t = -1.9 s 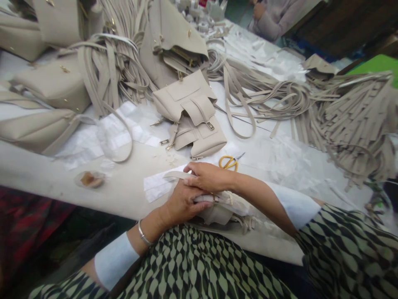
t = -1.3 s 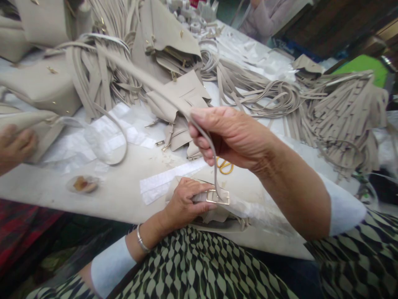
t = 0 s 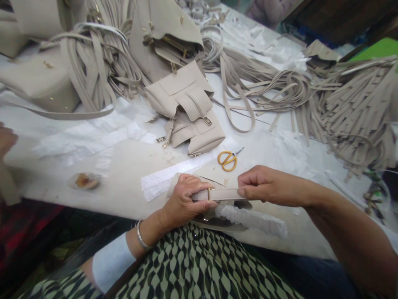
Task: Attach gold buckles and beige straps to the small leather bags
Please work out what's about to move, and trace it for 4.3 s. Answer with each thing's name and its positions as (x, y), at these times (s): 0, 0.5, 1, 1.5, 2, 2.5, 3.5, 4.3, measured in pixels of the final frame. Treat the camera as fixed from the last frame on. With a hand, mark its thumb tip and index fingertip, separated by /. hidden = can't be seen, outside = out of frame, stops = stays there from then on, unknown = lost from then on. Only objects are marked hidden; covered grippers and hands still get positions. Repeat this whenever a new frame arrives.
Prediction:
beige leather bag with wrapped handle: (215, 211) (208, 212) (203, 206) (196, 203) (200, 203) (206, 202) (199, 197) (197, 200)
beige strap with gold buckle: (223, 194) (208, 195) (200, 190) (192, 188) (195, 188) (204, 186) (198, 186) (193, 187)
left hand: (218, 206)/(214, 190) (208, 201)/(203, 187) (195, 198)/(193, 187) (186, 196)/(184, 181) (197, 196)/(192, 178) (204, 191)/(203, 184) (190, 194)/(191, 182) (189, 191)/(190, 183)
right hand: (239, 195)/(255, 202) (220, 207)/(209, 186) (210, 195)/(213, 192) (210, 188)/(205, 180) (207, 186)/(210, 184) (205, 176)/(211, 176) (205, 188)/(212, 187) (199, 182)/(206, 186)

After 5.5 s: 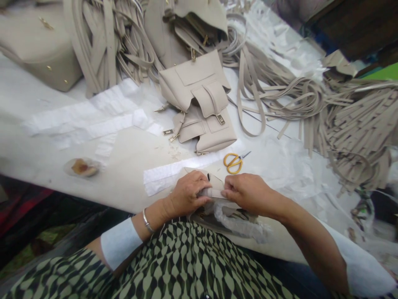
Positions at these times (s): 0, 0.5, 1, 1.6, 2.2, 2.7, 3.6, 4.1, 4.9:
beige leather bag with wrapped handle: (221, 209) (223, 214) (226, 216) (224, 222) (216, 215) (220, 217) (205, 200) (207, 205) (216, 209)
beige strap with gold buckle: (215, 193) (214, 196) (215, 198) (212, 202) (208, 196) (209, 201) (199, 189) (201, 198) (218, 201)
left hand: (213, 197)/(213, 189) (213, 200)/(213, 191) (215, 203)/(216, 195) (215, 208)/(216, 200) (202, 196)/(202, 189) (201, 192)/(196, 198) (164, 172)/(159, 180) (149, 172)/(145, 180) (187, 197)/(189, 180)
right hand: (226, 190)/(231, 195) (222, 197)/(226, 200) (222, 200)/(228, 204) (218, 203)/(225, 210) (215, 196)/(218, 203) (211, 197)/(216, 202) (226, 203)/(227, 202) (231, 249)/(210, 190) (255, 220)/(232, 198)

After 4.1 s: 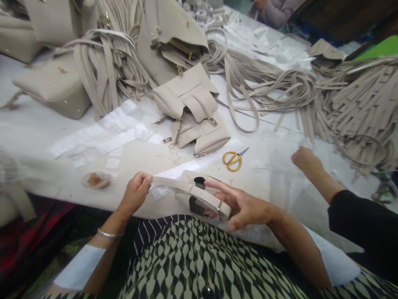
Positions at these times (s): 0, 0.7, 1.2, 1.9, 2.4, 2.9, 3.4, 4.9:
beige leather bag with wrapped handle: (205, 199) (213, 202) (206, 198) (196, 191) (203, 193) (205, 192) (204, 192) (208, 192)
beige strap with gold buckle: (199, 194) (214, 194) (211, 202) (198, 203) (199, 200) (199, 197) (199, 194) (201, 198)
left hand: (152, 177)/(150, 184) (187, 194)/(187, 179) (193, 202)/(189, 196) (192, 202)/(191, 203) (195, 201)/(195, 203) (195, 197)/(195, 199) (195, 195)/(194, 196) (196, 200)/(192, 198)
right hand: (226, 231)/(205, 185) (245, 204)/(227, 190) unknown

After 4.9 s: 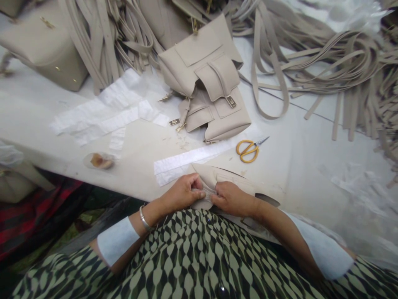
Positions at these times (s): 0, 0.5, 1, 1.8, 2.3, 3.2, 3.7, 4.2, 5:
beige leather bag with wrapped handle: (218, 186) (213, 187) (210, 187) (214, 191) (214, 190) (217, 189) (217, 190) (220, 191) (240, 219)
beige strap with gold buckle: (208, 192) (203, 194) (200, 194) (196, 198) (195, 198) (200, 198) (199, 200) (201, 199) (245, 231)
left hand: (204, 194)/(198, 191) (200, 192)/(194, 190) (195, 189)/(185, 184) (195, 190)/(187, 198) (189, 191)/(184, 202) (197, 195)/(189, 202) (196, 197)/(190, 202) (197, 192)/(189, 200) (226, 234)/(235, 205)
right hand: (212, 196)/(217, 202) (208, 195)/(214, 206) (204, 193)/(209, 202) (200, 195)/(204, 208) (198, 197)/(201, 207) (200, 195)/(200, 200) (201, 199)/(197, 199) (200, 197)/(197, 199) (291, 258)/(283, 258)

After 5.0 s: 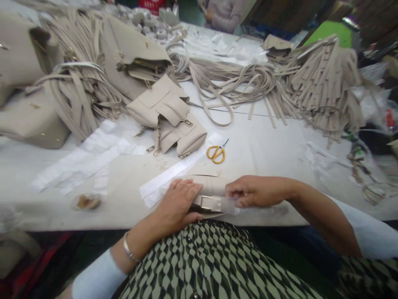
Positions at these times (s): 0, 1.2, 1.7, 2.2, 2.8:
beige leather bag with wrapped handle: (205, 196) (210, 203) (192, 216) (191, 205) (192, 202)
beige strap with gold buckle: (210, 203) (194, 177) (189, 173) (189, 159) (174, 187)
left hand: (201, 214)/(201, 189) (184, 195)/(190, 187) (190, 187)/(185, 179) (186, 163)/(180, 167) (161, 202)/(171, 177)
right hand: (239, 205)/(235, 208) (175, 186)/(174, 184) (157, 192)/(156, 188) (163, 200)/(164, 195) (164, 203)/(164, 202)

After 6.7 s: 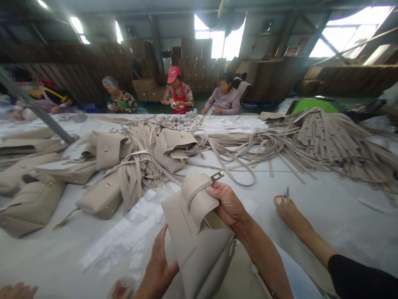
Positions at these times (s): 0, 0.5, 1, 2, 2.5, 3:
beige leather bag with gold clasp flap: (198, 237) (189, 262) outside outside (206, 292) (203, 279)
left hand: (176, 253)/(164, 226) (167, 275)/(161, 265) (166, 292)/(168, 285) unknown
right hand: (206, 190)/(204, 188) (190, 254)/(182, 244) outside outside outside unknown

